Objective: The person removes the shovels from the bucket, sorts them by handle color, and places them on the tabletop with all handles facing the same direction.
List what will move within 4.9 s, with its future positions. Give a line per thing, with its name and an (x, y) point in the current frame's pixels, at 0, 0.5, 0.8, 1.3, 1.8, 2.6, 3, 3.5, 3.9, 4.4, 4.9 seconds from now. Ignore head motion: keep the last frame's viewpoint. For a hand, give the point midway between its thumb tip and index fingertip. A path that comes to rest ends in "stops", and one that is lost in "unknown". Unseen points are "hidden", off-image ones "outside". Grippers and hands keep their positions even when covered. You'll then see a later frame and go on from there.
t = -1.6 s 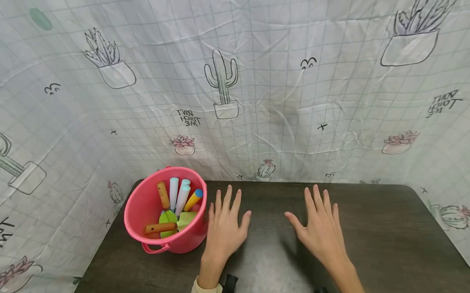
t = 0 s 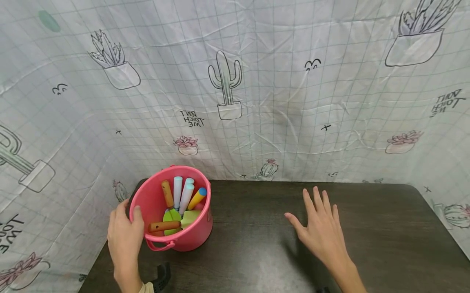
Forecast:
pink plastic bucket: (172, 208) (172, 208) (172, 208) (172, 206) (173, 207) (177, 208) (178, 209) (179, 210) (181, 211) (187, 211) (188, 212)
left hand: (141, 203) (142, 203) (143, 202) (143, 202) (143, 205) (143, 207) (145, 209) (147, 211) (150, 213) (155, 211) (158, 209)
right hand: (303, 200) (302, 202) (297, 200) (275, 185) (243, 183) (206, 187) (204, 184) stops

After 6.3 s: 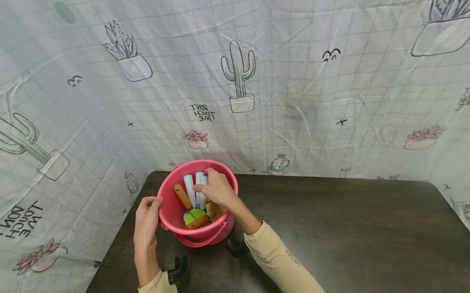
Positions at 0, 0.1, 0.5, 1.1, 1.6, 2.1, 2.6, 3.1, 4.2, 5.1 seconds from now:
light blue shovel with white handle: (203, 202) (203, 202) (203, 202) (199, 200) (200, 202) (198, 201) (198, 199) (202, 187) (209, 167) (237, 161)
right hand: (208, 179) (207, 180) (206, 183) (208, 178) (206, 183) (205, 191) (207, 189) (214, 177) (242, 160) (253, 166)

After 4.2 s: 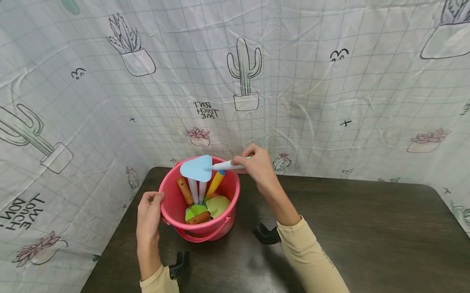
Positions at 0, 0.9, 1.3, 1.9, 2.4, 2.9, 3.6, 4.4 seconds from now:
light blue shovel with white handle: (214, 167) (240, 161) (258, 164) (275, 170) (283, 171) (289, 177) (295, 177) (299, 180)
right hand: (245, 159) (256, 165) (265, 172) (282, 177) (290, 180) (295, 185) (302, 185) (307, 188)

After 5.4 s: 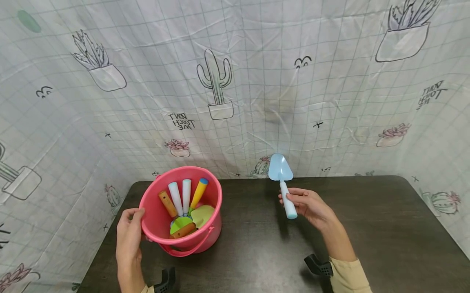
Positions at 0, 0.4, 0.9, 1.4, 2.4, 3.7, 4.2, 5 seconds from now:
light blue shovel with white handle: (283, 185) (284, 186) (285, 188) (292, 195) (293, 199) (295, 200) stops
right hand: (291, 192) (290, 193) (292, 197) (297, 202) (302, 206) (305, 205) (307, 198) (308, 192)

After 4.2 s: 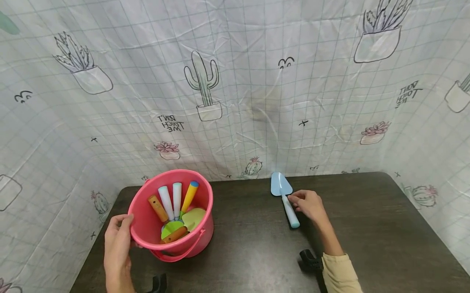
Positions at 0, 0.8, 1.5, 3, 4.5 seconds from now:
pale green shovel with wooden handle: (186, 229) (186, 229) (186, 229) (186, 229) (171, 241)
right hand: (297, 197) (298, 191) (264, 174) (189, 201) (172, 237)

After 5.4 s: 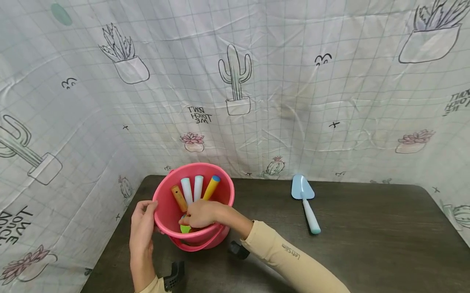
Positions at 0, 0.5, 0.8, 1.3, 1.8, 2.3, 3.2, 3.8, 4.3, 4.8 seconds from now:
pale green shovel with wooden handle: hidden hidden hidden (204, 221) (206, 215) (208, 208) (204, 207) (203, 201) (207, 188) (216, 185)
right hand: (198, 224) (207, 218) (209, 216) (209, 216) (211, 213) (214, 206) (216, 208) (223, 202) (227, 196) (234, 191)

